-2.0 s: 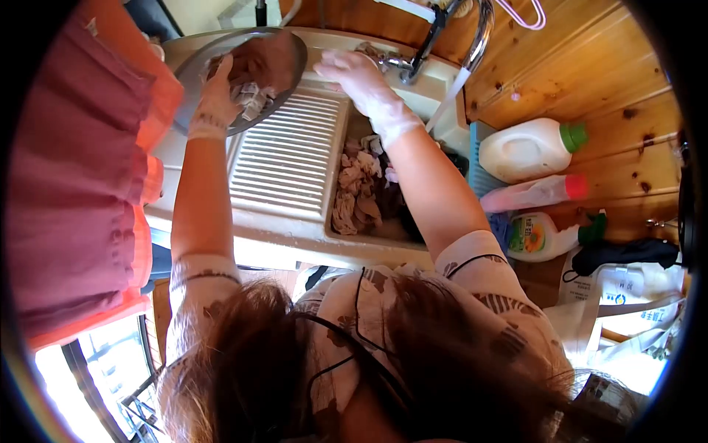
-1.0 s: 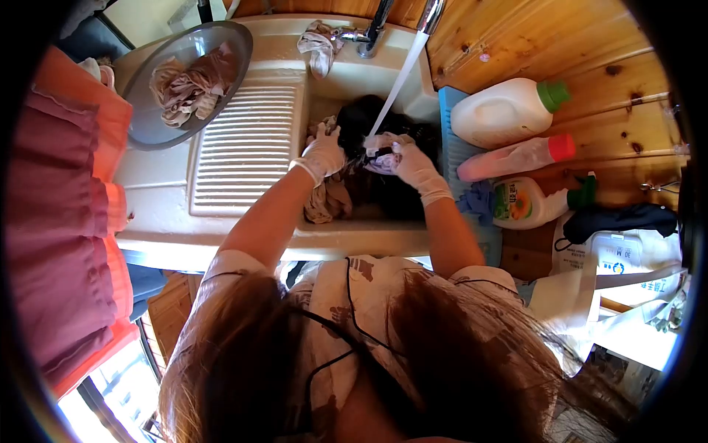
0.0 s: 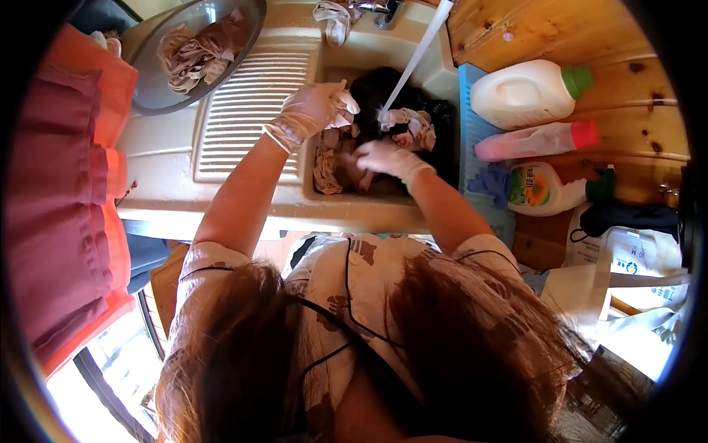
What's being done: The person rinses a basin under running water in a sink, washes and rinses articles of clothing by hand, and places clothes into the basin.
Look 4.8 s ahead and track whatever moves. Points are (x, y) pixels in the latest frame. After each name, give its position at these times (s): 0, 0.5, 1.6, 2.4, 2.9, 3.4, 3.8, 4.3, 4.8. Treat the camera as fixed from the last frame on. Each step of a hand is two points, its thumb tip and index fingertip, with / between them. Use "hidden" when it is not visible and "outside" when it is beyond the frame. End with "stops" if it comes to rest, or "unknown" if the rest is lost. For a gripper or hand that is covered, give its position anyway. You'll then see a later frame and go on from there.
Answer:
beige-pink garment: (350, 168) (437, 63) (389, 47) (397, 57) (400, 45) (403, 53) (398, 44) (389, 73) (365, 29)
left hand: (339, 102)/(341, 88) (398, 140)/(396, 91) (404, 84)/(404, 62) (400, 89)/(408, 81) (388, 39)/(412, 48) (406, 41)/(409, 50) (380, 33)/(418, 40) (377, 62)/(400, 70) (355, 19)/(345, 15)
right hand: (362, 165)/(358, 163) (471, 27)/(454, 14) (381, 50)/(383, 42) (407, 57)/(412, 54) (394, 66)/(420, 46) (414, 54)/(415, 57) (394, 60)/(411, 38) (386, 78)/(399, 74) (346, 29)/(365, 17)

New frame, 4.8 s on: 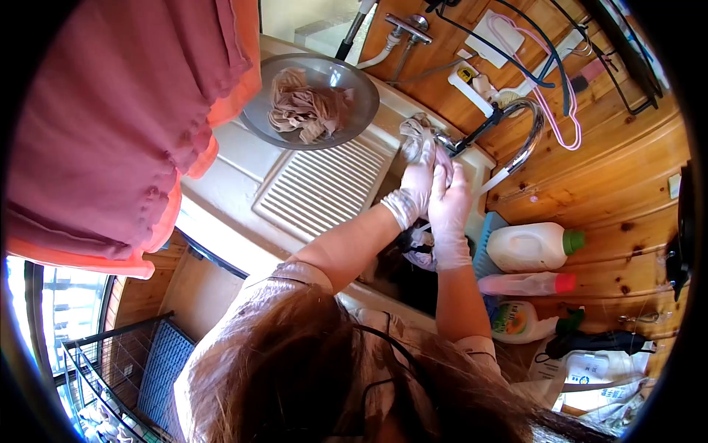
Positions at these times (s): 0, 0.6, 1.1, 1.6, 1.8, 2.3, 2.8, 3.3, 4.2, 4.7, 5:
beige-pink garment: (441, 165) (316, 93) (311, 93) (312, 97) (315, 89) stops
white garment with pink trim: (420, 254) (420, 254) (420, 254) (420, 254) (420, 254) (420, 254) (420, 254) (434, 254) (422, 218) (441, 196) (450, 194)
small pale blue garment: hidden hidden hidden hidden hidden hidden hidden hidden (409, 239) (400, 214) (400, 214)
left hand: (442, 158)/(432, 148) (319, 78)/(312, 70) (311, 173)/(316, 180) (326, 197)/(326, 203) (346, 206)/(343, 209) (423, 269)/(418, 268) (420, 277)/(411, 258) (417, 261)/(437, 239) (412, 230)/(417, 204) (453, 174)/(451, 171) (477, 182)/(477, 178)
right hand: (438, 167)/(451, 161) (393, 181)/(394, 178) (313, 127)/(319, 121) (324, 124)/(332, 121) (374, 169)/(378, 164) (405, 402)/(404, 396) (384, 420)/(397, 416) (417, 316)/(424, 301) (442, 214)/(437, 213) (472, 195)/(469, 187) (468, 193)/(466, 188)

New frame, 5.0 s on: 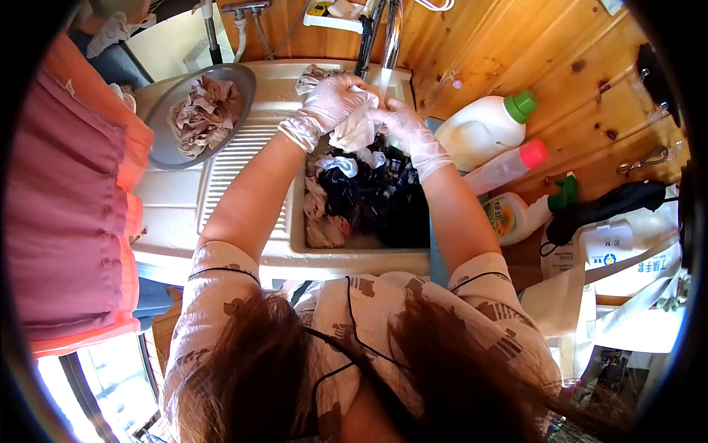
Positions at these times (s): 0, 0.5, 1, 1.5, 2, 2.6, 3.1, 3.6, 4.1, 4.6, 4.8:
white garment with pink trim: (356, 124) (351, 132) (353, 125) (349, 123) (350, 137) (347, 120) (355, 137) (352, 143) (366, 142) (364, 140) (353, 150)
left hand: (367, 97)/(369, 94) (328, 103)/(333, 99) (326, 107)/(322, 103) (331, 87)/(337, 93) (322, 126)/(319, 113) (290, 91)/(284, 80) (376, 117)/(377, 106) (332, 136)/(339, 139) (367, 141)/(372, 138) (357, 135)/(370, 135) (378, 141)/(380, 142)
right hand: (369, 113)/(368, 110) (384, 106)/(375, 111) (388, 101)/(383, 97) (395, 104)/(391, 102) (396, 145)/(397, 141) (400, 107)/(423, 101) (367, 124)/(362, 105) (362, 135)/(361, 116) (360, 132)/(366, 134) (358, 124)/(366, 129) (343, 137)/(351, 145)

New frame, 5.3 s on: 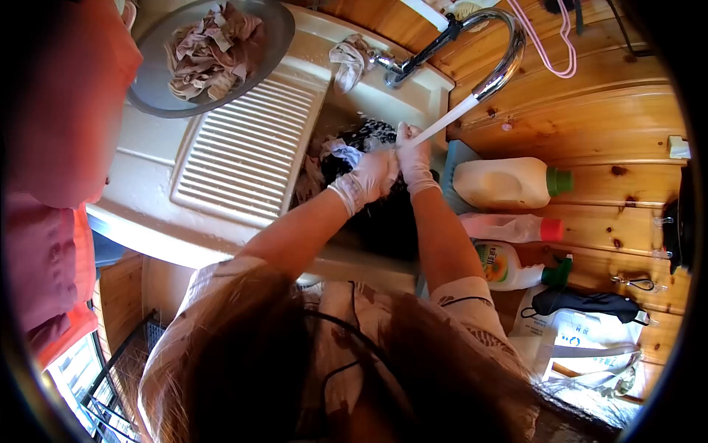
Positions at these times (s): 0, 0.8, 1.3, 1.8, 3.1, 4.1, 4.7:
white garment with pink trim: (396, 150) (438, 119) (394, 128) (370, 136) (198, 83) stops
small pale blue garment: (343, 152) (343, 152) (343, 152) hidden (354, 171) (388, 143) (377, 140)
left hand: (390, 165)/(387, 166) (428, 157)/(423, 132) (382, 111)/(410, 117) (376, 123)/(378, 131) (335, 134)/(332, 127) (398, 133)/(399, 126) (372, 120)/(381, 127)
right hand: (396, 125)/(399, 133) (435, 110)/(434, 97) (388, 143)/(402, 122) (380, 120)/(371, 123) (352, 194)/(357, 189) (425, 135)/(411, 126) (400, 130)/(394, 128)

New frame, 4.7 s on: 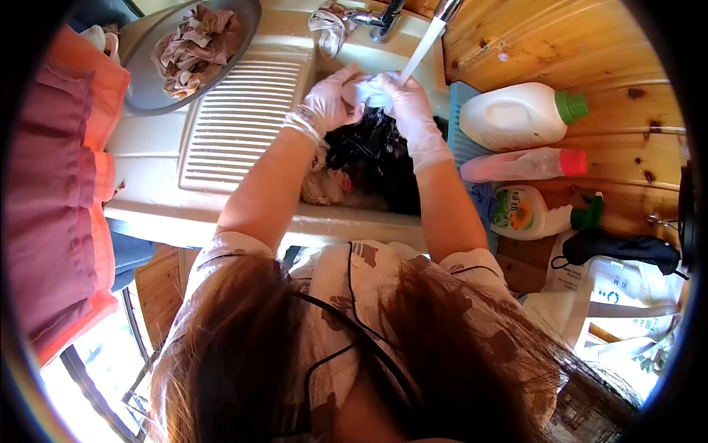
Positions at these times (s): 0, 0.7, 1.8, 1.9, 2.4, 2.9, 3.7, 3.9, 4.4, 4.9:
small pale blue garment: (373, 95) (370, 96) (352, 91) (354, 90) (345, 93) (275, 31) (217, 63) stops
black garment: (367, 146) (367, 146) (367, 146) (367, 146) (367, 146) (367, 146) (382, 103) (404, 88) (403, 92) (380, 78)
left hand: (355, 73)/(368, 79) (374, 77)/(381, 86) (373, 88)/(384, 83) (338, 68)/(366, 72) (327, 80)/(346, 78) (318, 108)/(331, 119) (334, 96)/(354, 124) (339, 74)/(383, 87) (391, 99)/(398, 95) (362, 73)/(387, 73)
right hand: (381, 75)/(378, 75) (370, 69)/(377, 84) (340, 84)/(353, 65) (344, 89)/(350, 69) (337, 68)/(334, 82) (285, 8)/(285, 18) (413, 79)/(408, 63) (440, 78)/(440, 66) (430, 88)/(410, 81) (362, 107)/(377, 72)

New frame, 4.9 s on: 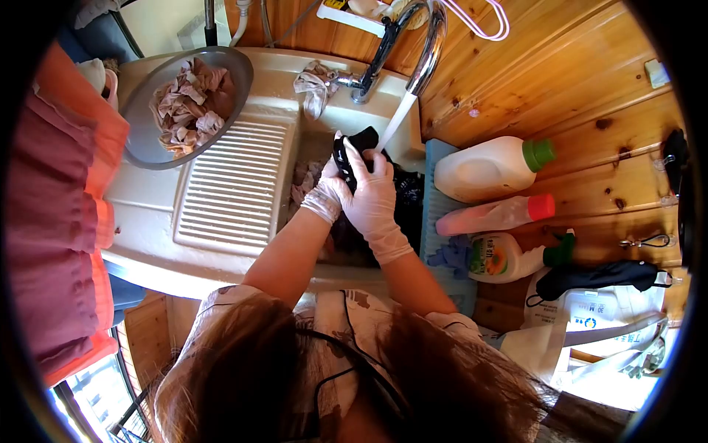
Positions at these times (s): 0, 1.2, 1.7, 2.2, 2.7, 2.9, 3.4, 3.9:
black garment: (357, 155) (348, 164) (351, 167) (343, 162) (346, 169) (335, 171) (352, 167) (355, 165)
left hand: (343, 141)/(365, 140) (342, 139)/(364, 146) (353, 153)/(355, 151) (322, 133)/(358, 144) (341, 148)/(359, 149) (330, 151)/(351, 150) (335, 141)/(358, 147) (324, 137)/(356, 141)
right hand: (342, 177)/(355, 144) (363, 163)/(367, 142) (361, 136)/(361, 139) (354, 156)/(353, 143) (351, 143)/(362, 144) (326, 169)/(335, 160) (354, 161)/(362, 144) (382, 153)/(385, 130)

